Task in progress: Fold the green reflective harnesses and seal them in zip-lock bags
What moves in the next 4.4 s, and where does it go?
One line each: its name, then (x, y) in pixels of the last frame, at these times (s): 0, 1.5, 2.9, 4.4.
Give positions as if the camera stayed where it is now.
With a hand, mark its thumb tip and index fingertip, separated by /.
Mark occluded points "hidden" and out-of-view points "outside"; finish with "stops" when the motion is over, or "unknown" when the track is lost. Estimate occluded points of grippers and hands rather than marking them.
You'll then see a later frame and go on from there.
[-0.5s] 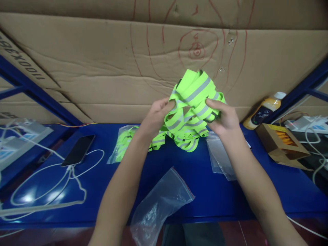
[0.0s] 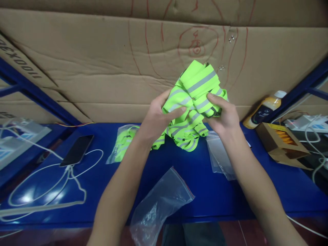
green reflective harness: (195, 96) (196, 102) (195, 100) (190, 113)
left hand: (191, 110)/(188, 91) (190, 125)/(194, 114) unknown
right hand: (206, 95)/(205, 90) (200, 104)/(200, 101) (204, 96)/(205, 94) (204, 106)/(203, 104)

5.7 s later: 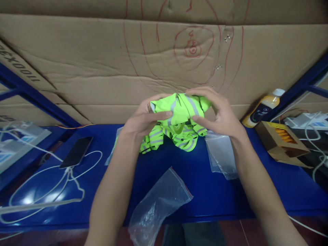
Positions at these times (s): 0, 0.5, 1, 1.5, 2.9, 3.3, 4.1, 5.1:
green reflective harness: (179, 109) (182, 111) (180, 121) (178, 109) (180, 110) (185, 114) (190, 113) (184, 112)
left hand: (177, 115)/(176, 99) (181, 126)/(183, 104) (170, 99)/(180, 89) (166, 84)/(183, 104) (173, 99)/(179, 100) (175, 97)/(177, 109) (194, 118)/(191, 106) (183, 105)/(182, 110)
right hand: (188, 122)/(184, 98) (186, 120)/(186, 100) (188, 129)/(181, 114) (187, 118)/(180, 104) (181, 127)/(182, 107) unknown

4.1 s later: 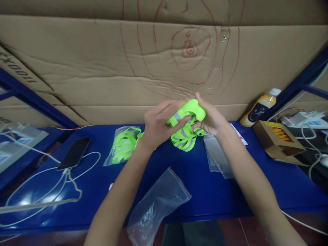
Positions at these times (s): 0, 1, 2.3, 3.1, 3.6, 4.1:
green reflective harness: (188, 113) (182, 112) (176, 111) (183, 107) (179, 108) (178, 111)
left hand: (191, 118)/(188, 106) (181, 105)/(180, 110) (173, 101)/(174, 102) (183, 114)/(179, 91) (161, 98)/(169, 101) (167, 105)/(165, 102)
right hand: (191, 95)/(182, 104) (195, 106)/(183, 97) (182, 124)/(173, 108) (182, 110)/(186, 100) (173, 113)/(183, 98) (173, 118)/(178, 103)

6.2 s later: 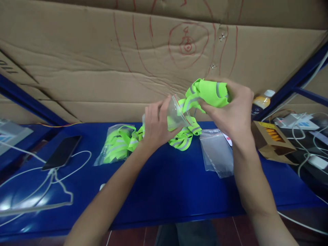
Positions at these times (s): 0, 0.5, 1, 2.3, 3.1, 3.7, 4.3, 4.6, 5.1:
green reflective harness: (205, 96) (195, 104) (187, 109) (177, 119) (172, 120) (169, 118) (167, 118) (162, 113) (160, 113)
clear zip-lock bag: (173, 116) (174, 116) (171, 118) (176, 124) (173, 123) (171, 119) (169, 117) (164, 112) (161, 113)
left hand: (187, 128)/(170, 97) (189, 129)/(169, 95) (189, 134)/(170, 98) (189, 128)/(172, 96) (187, 127)/(170, 94) (188, 126)/(167, 92) (185, 120)/(161, 87) (183, 115)/(149, 81) (177, 111)/(152, 78)
right hand: (199, 101)/(200, 85) (187, 113)/(190, 95) (176, 115)/(185, 100) (173, 120)/(171, 122) (177, 126)/(178, 129) (174, 120)/(178, 130) (173, 117)/(174, 121) (166, 130)/(163, 121) (160, 131)/(164, 132)

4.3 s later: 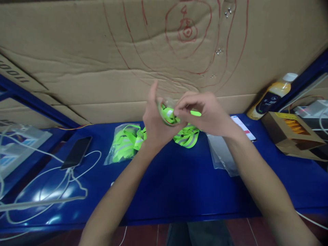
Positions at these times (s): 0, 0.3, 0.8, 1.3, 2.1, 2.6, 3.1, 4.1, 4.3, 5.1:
green reflective harness: (169, 114) (161, 110) (157, 111) (171, 124) (171, 122) (176, 124) (176, 121) (180, 129) (180, 129) (179, 133)
clear zip-lock bag: (168, 113) (161, 108) (158, 110) (171, 123) (171, 121) (176, 122) (176, 119) (180, 127) (180, 128) (179, 132)
left hand: (189, 116)/(159, 80) (186, 110)/(146, 74) (179, 106)/(149, 71) (178, 118)/(170, 80) (169, 95)/(172, 103) (171, 99)/(169, 106) (165, 98)/(163, 105) (177, 106)/(175, 110) (179, 107)/(177, 112) (184, 112)/(178, 116)
right hand: (175, 113)/(176, 118) (168, 127)/(164, 119) (161, 129)/(166, 130) (179, 107)/(180, 116) (183, 105)/(187, 105) (189, 101)/(194, 100) (186, 95)/(190, 98) (182, 105)/(188, 106) (181, 111)/(188, 110) (178, 115)/(187, 116)

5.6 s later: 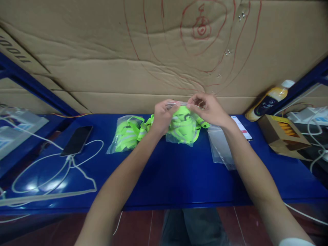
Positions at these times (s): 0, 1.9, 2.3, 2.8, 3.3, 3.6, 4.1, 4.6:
green reflective harness: (182, 126) (115, 133) stops
clear zip-lock bag: (182, 125) (113, 134) stops
clear zip-lock bag: (220, 146) (204, 103) (188, 102) (188, 120) (174, 112) (173, 123) (178, 128) (169, 118)
right hand: (185, 107)/(190, 108) (219, 81)/(223, 93) (204, 88)/(210, 81) (197, 95)/(195, 98) (195, 102)/(196, 103) (185, 121)/(186, 119) (190, 136)/(184, 137) (200, 122)/(205, 118)

